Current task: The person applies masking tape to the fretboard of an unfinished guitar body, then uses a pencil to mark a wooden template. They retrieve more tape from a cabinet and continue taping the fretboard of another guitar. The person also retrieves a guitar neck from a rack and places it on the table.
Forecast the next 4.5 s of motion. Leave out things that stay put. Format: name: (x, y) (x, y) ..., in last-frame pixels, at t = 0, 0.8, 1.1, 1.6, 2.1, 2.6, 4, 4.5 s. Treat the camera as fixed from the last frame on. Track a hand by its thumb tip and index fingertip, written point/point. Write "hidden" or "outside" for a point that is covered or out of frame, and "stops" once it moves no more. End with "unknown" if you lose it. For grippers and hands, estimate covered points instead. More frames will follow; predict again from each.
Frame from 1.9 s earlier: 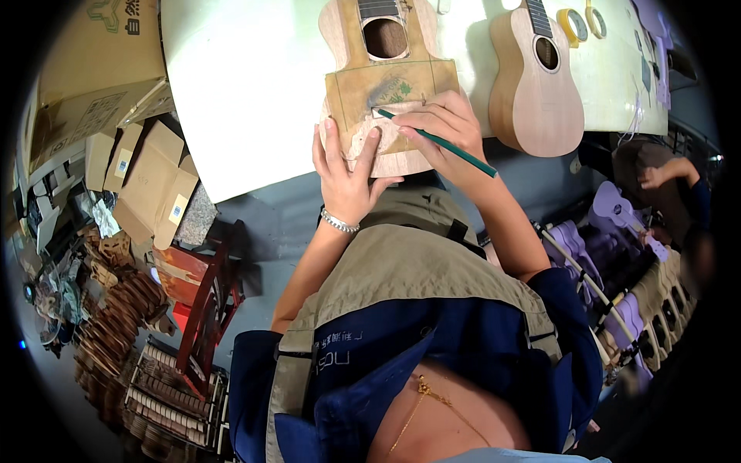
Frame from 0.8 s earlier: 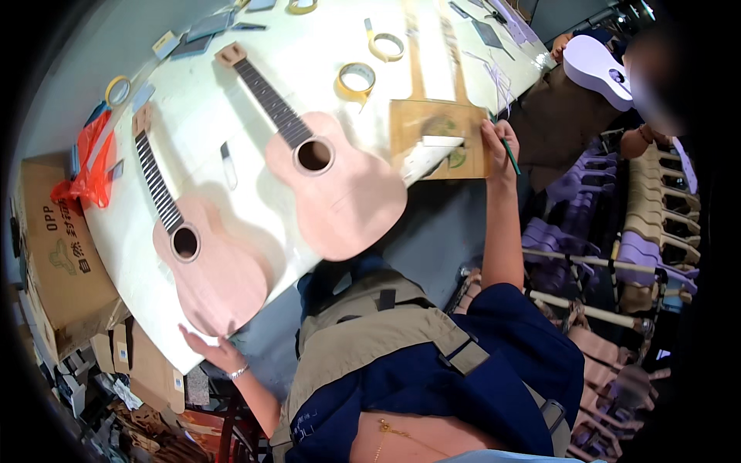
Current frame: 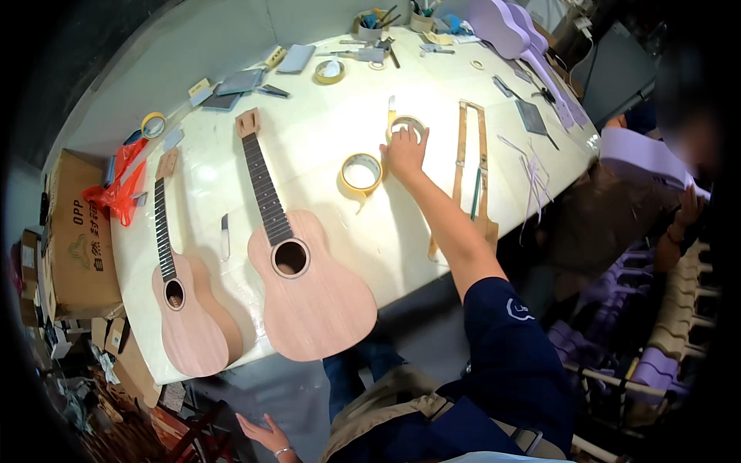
used cream masking tape roll: (406, 130) (432, 221) hidden hidden hidden hidden hidden hidden
white cabinet door: hidden hidden hidden (278, 269) (272, 339) (264, 357) stops
left hand: (264, 416)/(237, 416) (307, 397)/(287, 391) (321, 368)/(316, 365) (297, 357)/(292, 354) (312, 347)/(281, 358) (282, 375)/(270, 374) stops
right hand: (387, 143)/(397, 133) (439, 309)/(415, 294) (323, 380)/(320, 376) (311, 276)/(318, 262) (312, 359)/(302, 345) (317, 352)/(313, 348) (294, 263)/(287, 257) (296, 269)/(294, 267)

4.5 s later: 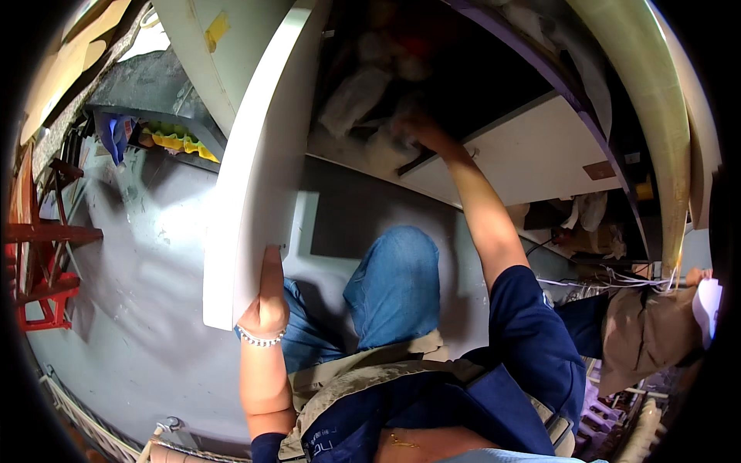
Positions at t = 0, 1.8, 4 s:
white cabinet door: (261, 168) (247, 174) hidden
right hand: (399, 133)/(393, 130) (420, 108)/(428, 110) unknown

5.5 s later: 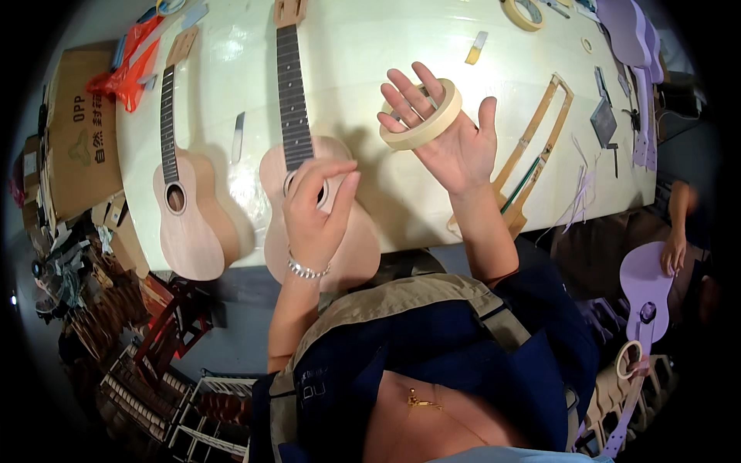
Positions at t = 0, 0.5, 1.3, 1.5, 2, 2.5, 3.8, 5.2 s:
narrow cream masking tape roll: (420, 115) (334, 217) (348, 295) (346, 292) (346, 290) (351, 277) (420, 243) (411, 232)
small white-handled blade: (237, 138) (237, 138) (237, 138) (237, 138) (237, 138) (237, 138) hidden (338, 260)
left hand: (358, 191)/(345, 165) (308, 239)/(305, 221) (316, 302)/(284, 303) (310, 300)/(282, 299) (312, 295)/(284, 282) (319, 290)/(301, 276) (307, 242)/(299, 238) (336, 245)/(330, 244)
right hand: (499, 94)/(419, 64) (393, 259)/(395, 211) (405, 328)/(383, 321) (404, 327)/(382, 317) (402, 323)/(380, 314) (408, 303)/(376, 299) (382, 225)/(375, 211) (376, 227)/(372, 216)

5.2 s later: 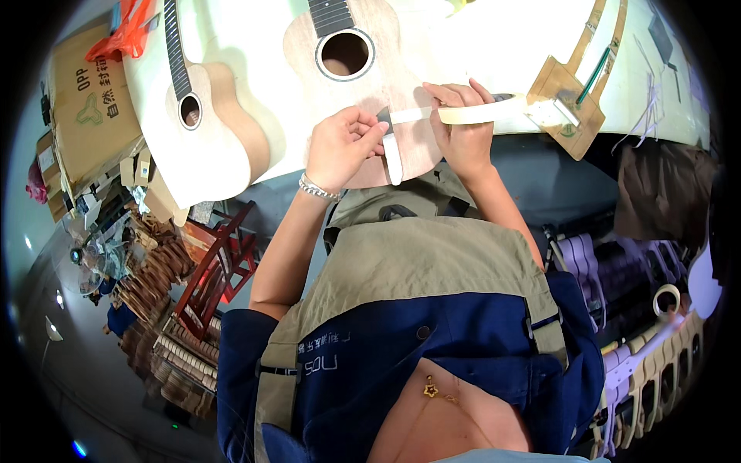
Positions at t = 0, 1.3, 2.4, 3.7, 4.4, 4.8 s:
unfinished wooden ukulele: (197, 122) (197, 122) (197, 122) (197, 122) (133, 176) (176, 172)
unfinished wooden ukulele: (350, 69) (350, 69) (350, 69) (350, 69) outside outside
narrow cream masking tape roll: (480, 109) (205, 175) (248, 144) outside (541, 1) (541, 1)
small white-handled blade: (390, 146) (202, 170) (190, 178) (181, 106) (165, 101) (165, 101)
left hand: (385, 127)/(378, 128) (209, 179)/(207, 180) (187, 178)/(180, 175) (162, 97)/(161, 96) (137, 171)/(117, 149) (214, 163)/(229, 142)
right hand: (435, 105)/(430, 87) (223, 169)/(215, 146) (256, 131)/(235, 118) (528, 11)/(544, 4) outside outside

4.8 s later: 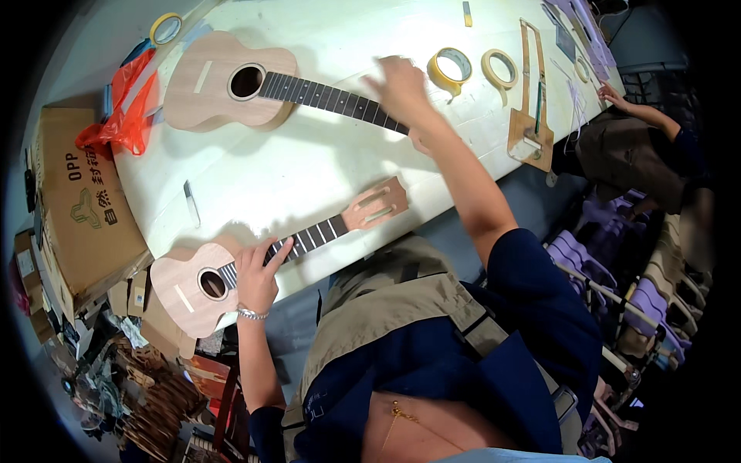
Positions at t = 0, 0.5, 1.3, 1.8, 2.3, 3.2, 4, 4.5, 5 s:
yellow masking tape roll: (449, 69) (377, 148) (403, 190) (407, 189) (401, 192) (393, 178) (402, 206) (401, 224) (424, 184)
small white-handled blade: (191, 204) (191, 204) (191, 204) (191, 204) (191, 204) (344, 218) hidden hidden (342, 242)
left hand: (267, 267)/(287, 240) (335, 219)/(326, 204) (226, 264)/(223, 261) (227, 263)/(199, 259) (324, 252)/(285, 225) (348, 224)/(327, 201) (340, 243)/(330, 227) (344, 227)/(346, 222) (226, 266)/(220, 267)
right hand: (368, 85)/(380, 64) (381, 155)/(386, 121) (384, 197)/(419, 154) (386, 193)/(424, 153) (380, 197)/(410, 157) (368, 186)/(372, 156) (370, 214)/(376, 194) (368, 240)/(369, 214) (397, 182)/(406, 147)

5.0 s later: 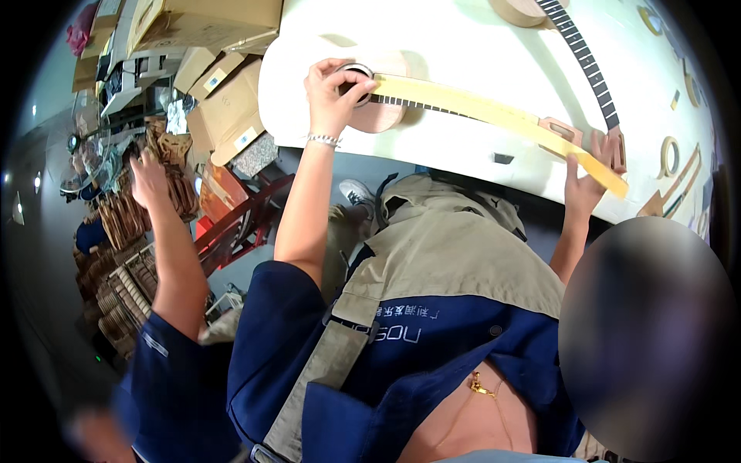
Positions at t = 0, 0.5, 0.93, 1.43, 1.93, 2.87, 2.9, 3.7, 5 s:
yellow masking tape roll: (602, 174) (600, 164) (597, 163) (589, 157) (588, 161) (626, 166) (628, 165) (645, 224) (625, 199)
small white-handled blade: (491, 156) (491, 156) (491, 156) (500, 151) (511, 145) (537, 89) (526, 73) (496, 36) (496, 36)
left hand: (369, 87)/(363, 83) (376, 93)/(368, 84) (402, 128)/(372, 81) (513, 172)/(527, 135) (501, 149)/(506, 129) (527, 89)/(531, 66) (516, 79)/(519, 59) (555, 29)/(550, 30) (541, 27)/outside
right hand: (581, 153)/(605, 137) (583, 145)/(624, 143) (579, 139)/(624, 146) (572, 134)/(605, 136) (568, 137)/(595, 131) (611, 147)/(631, 136) (612, 145)/(633, 134) (652, 235)/(660, 222) (619, 174)/(645, 199)

